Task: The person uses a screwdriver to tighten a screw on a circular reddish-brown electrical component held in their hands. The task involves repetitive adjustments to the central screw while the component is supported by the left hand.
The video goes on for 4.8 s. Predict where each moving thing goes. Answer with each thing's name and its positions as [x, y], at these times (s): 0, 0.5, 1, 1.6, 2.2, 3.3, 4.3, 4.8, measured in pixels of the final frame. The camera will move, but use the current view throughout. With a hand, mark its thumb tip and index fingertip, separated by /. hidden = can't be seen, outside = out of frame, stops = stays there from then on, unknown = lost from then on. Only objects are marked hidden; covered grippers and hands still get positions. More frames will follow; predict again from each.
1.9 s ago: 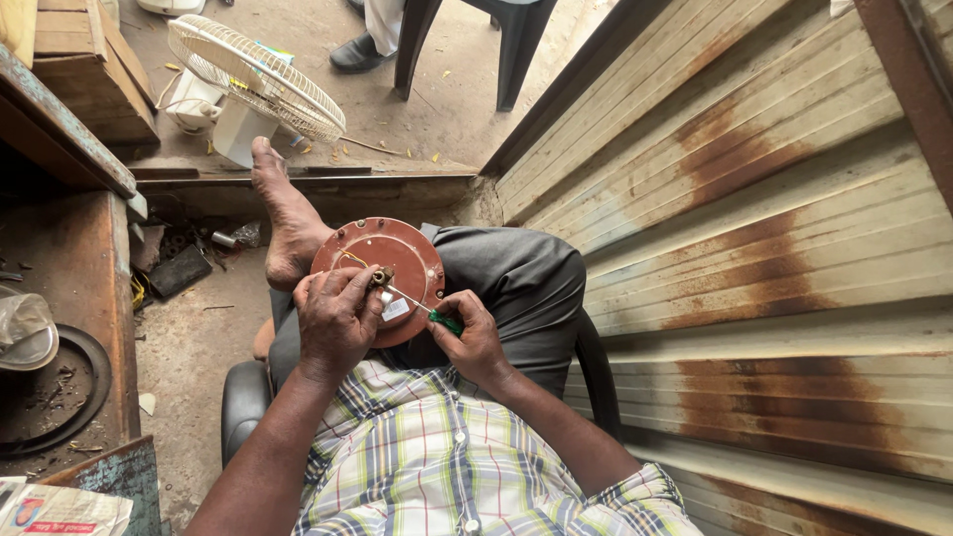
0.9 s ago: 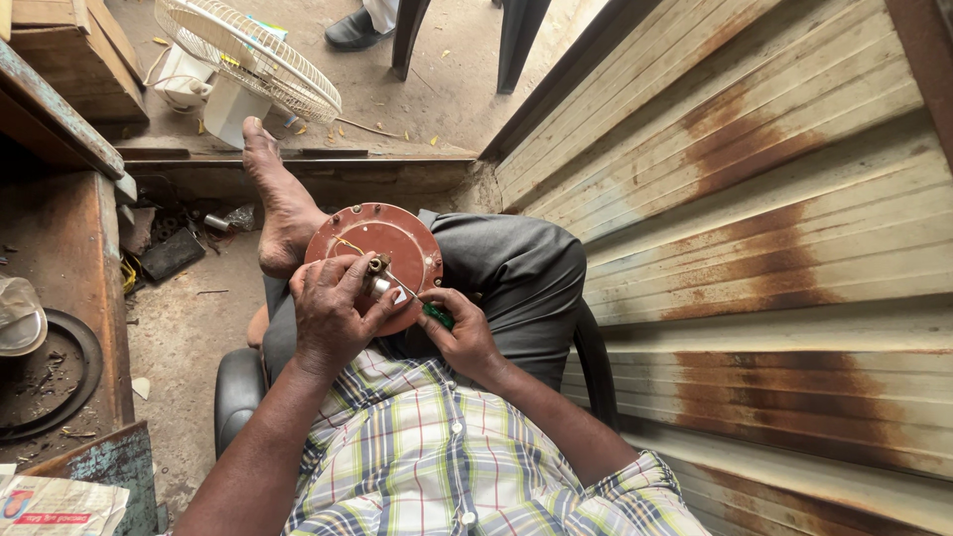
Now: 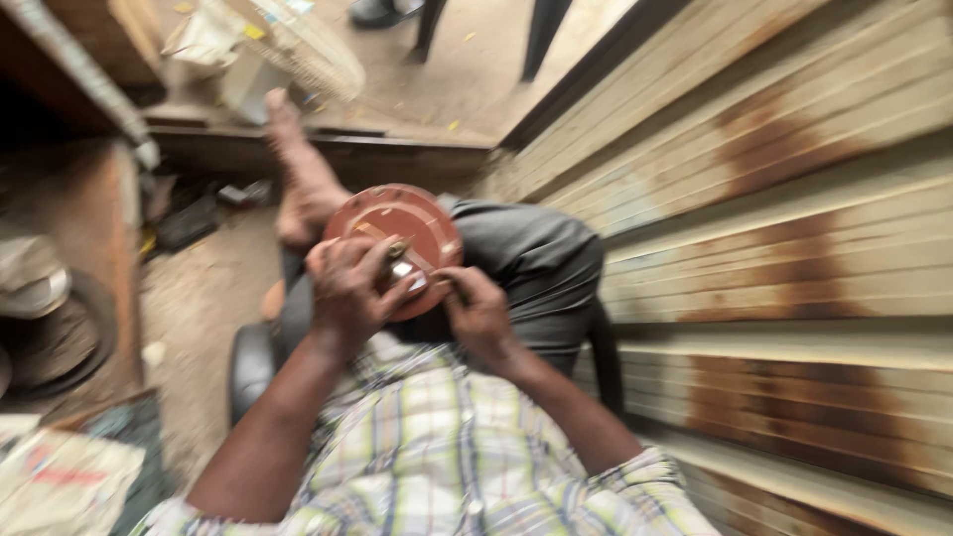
green-handled screwdriver: [433, 277] [435, 289] [433, 287] [432, 286] [446, 278] [430, 280] [439, 276] [454, 276]
left hand: [414, 282]/[393, 242] [412, 279]/[381, 233] [405, 271]/[380, 240] [406, 271]/[380, 242] [418, 269]/[397, 240] [405, 269]/[380, 244] [36, 167]/outside outside

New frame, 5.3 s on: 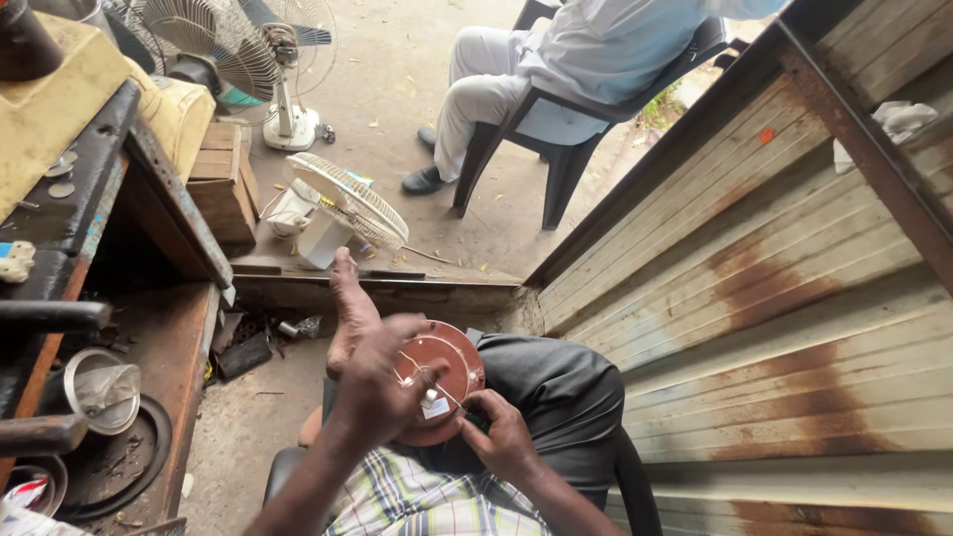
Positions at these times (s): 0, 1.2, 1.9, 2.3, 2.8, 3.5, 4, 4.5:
green-handled screwdriver: [460, 406] [450, 412] [442, 415] [445, 404] [449, 421] [445, 410] stops
left hand: [440, 365]/[416, 322] outside [464, 330]/[440, 229] [307, 310]/[285, 271] [418, 416]/[401, 377] [422, 411]/[402, 369] [423, 405]/[401, 371] [423, 403]/[403, 371]
right hand: [459, 421]/[465, 407] [444, 425]/[451, 409] [437, 426]/[444, 403] [435, 417]/[445, 391] [449, 434]/[452, 411] [456, 434]/[442, 408] [451, 429]/[442, 405] [448, 419]/[446, 403]

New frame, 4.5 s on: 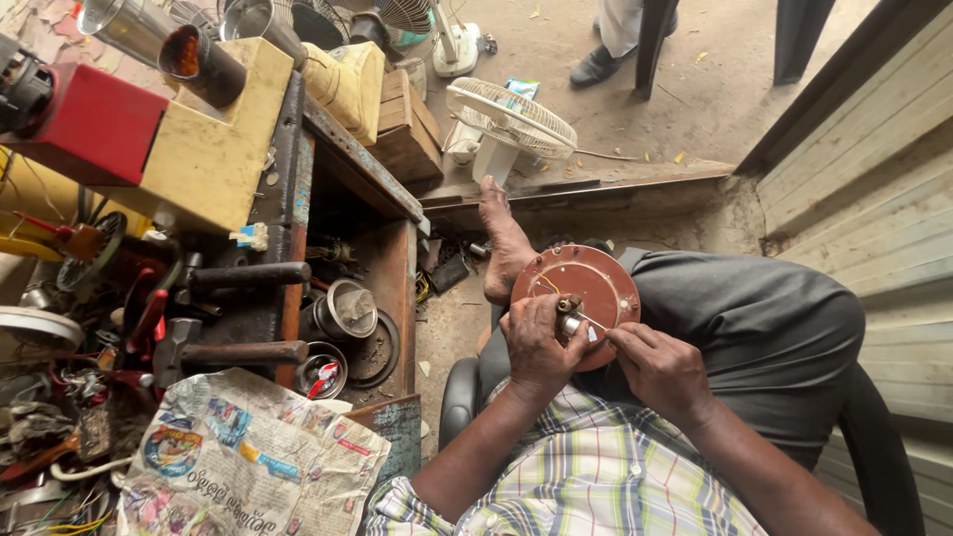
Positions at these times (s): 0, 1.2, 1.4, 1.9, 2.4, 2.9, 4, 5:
green-handled screwdriver: [609, 332] [623, 337] [622, 338] [625, 332] [628, 334] [621, 333] [623, 334] [626, 318]
left hand: [587, 328]/[563, 297] [260, 16]/outside [399, 210]/[554, 64] [525, 481]/[705, 411] [591, 343]/[569, 301] [598, 341]/[574, 302] [600, 336]/[575, 303] [593, 323]/[565, 288]
right hand: [612, 345]/[610, 329] [627, 350]/[626, 335] [630, 349]/[629, 335] [629, 346]/[629, 333] [634, 347]/[632, 330] [625, 348]/[619, 328] [627, 340]/[620, 330] [639, 316]/[633, 319]

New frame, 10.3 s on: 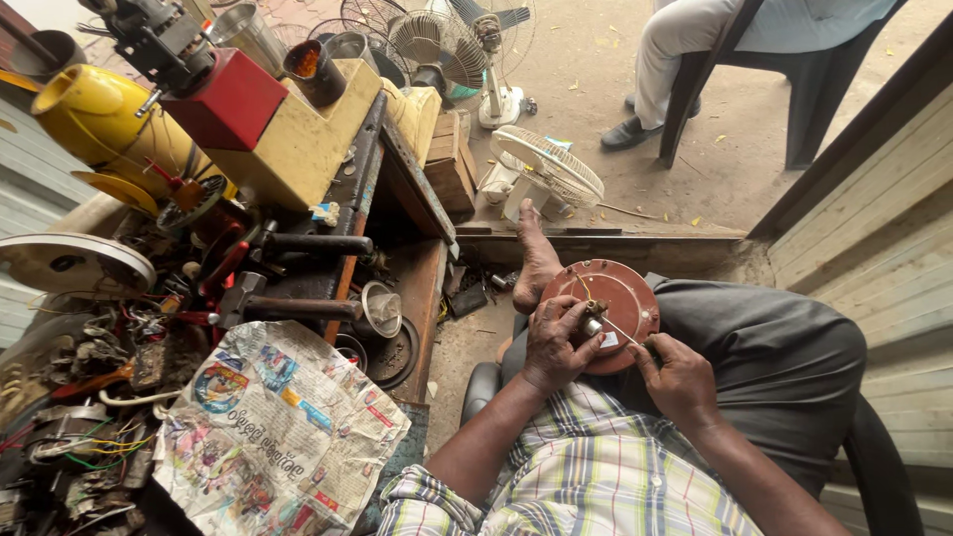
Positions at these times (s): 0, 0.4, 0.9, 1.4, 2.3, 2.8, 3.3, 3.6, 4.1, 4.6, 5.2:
round reddish-brown fan motor housing: [599, 316] [601, 315] [599, 314] [596, 314] [597, 317] [599, 316] [599, 319] [591, 312] [590, 308] [625, 315] [668, 319]
green-handled screwdriver: [637, 344] [640, 345] [640, 342] [637, 341] [636, 343] [633, 343] [632, 348] [623, 337] [618, 350] [649, 362] [701, 397]
left hand: [602, 338]/[587, 304] [605, 338]/[588, 303] [602, 338]/[586, 304] [599, 338]/[582, 303] [600, 340]/[584, 306] [601, 339]/[586, 305] [604, 337]/[586, 310] [602, 331]/[585, 307] [603, 336]/[586, 309] [633, 344]/[624, 314] [672, 345]/[670, 315]
right hand: [632, 347]/[645, 347] [631, 352]/[648, 349] [631, 349]/[646, 340] [630, 348]/[645, 338] [630, 352]/[645, 339] [631, 349]/[641, 345] [629, 362]/[634, 345] [638, 359]/[623, 332] [634, 376]/[619, 345] [655, 378]/[653, 361] [702, 408]/[710, 393]

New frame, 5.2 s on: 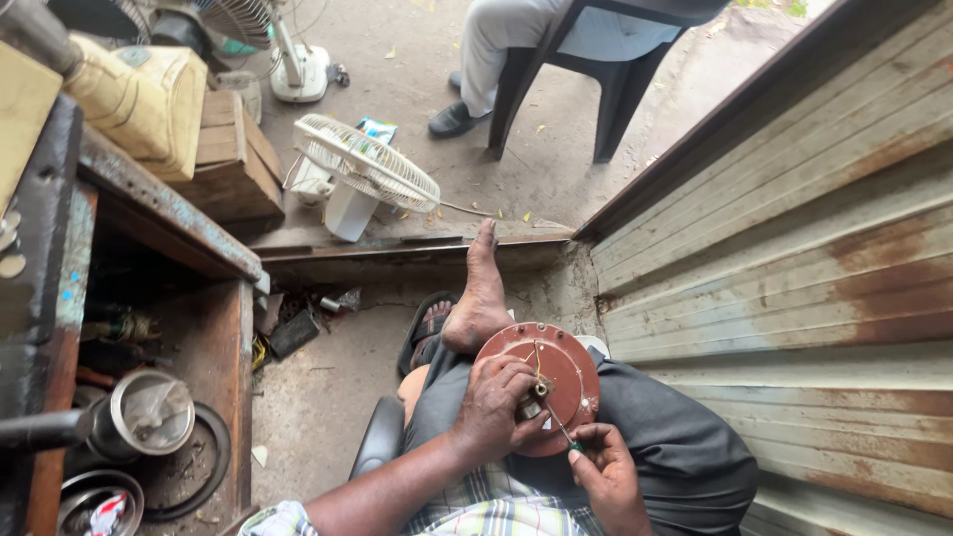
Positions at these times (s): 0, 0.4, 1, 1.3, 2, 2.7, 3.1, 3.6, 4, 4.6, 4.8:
round reddish-brown fan motor housing: [536, 387] [530, 374] [527, 365] stops
green-handled screwdriver: [570, 439] [561, 423] [556, 412] [557, 416] [565, 427] stops
left hand: [544, 418]/[538, 385] [538, 409]/[530, 376] [537, 398]/[526, 366] stops
right hand: [573, 453]/[578, 432] [570, 436]/[570, 424] [556, 421]/[561, 414] [557, 420]/[558, 418] [568, 430]/[579, 415] [565, 427]/[570, 428] [577, 421]/[581, 415] [575, 424]/[587, 407] [573, 427]/[577, 418] [573, 427]/[572, 424] [572, 429]/[573, 425]

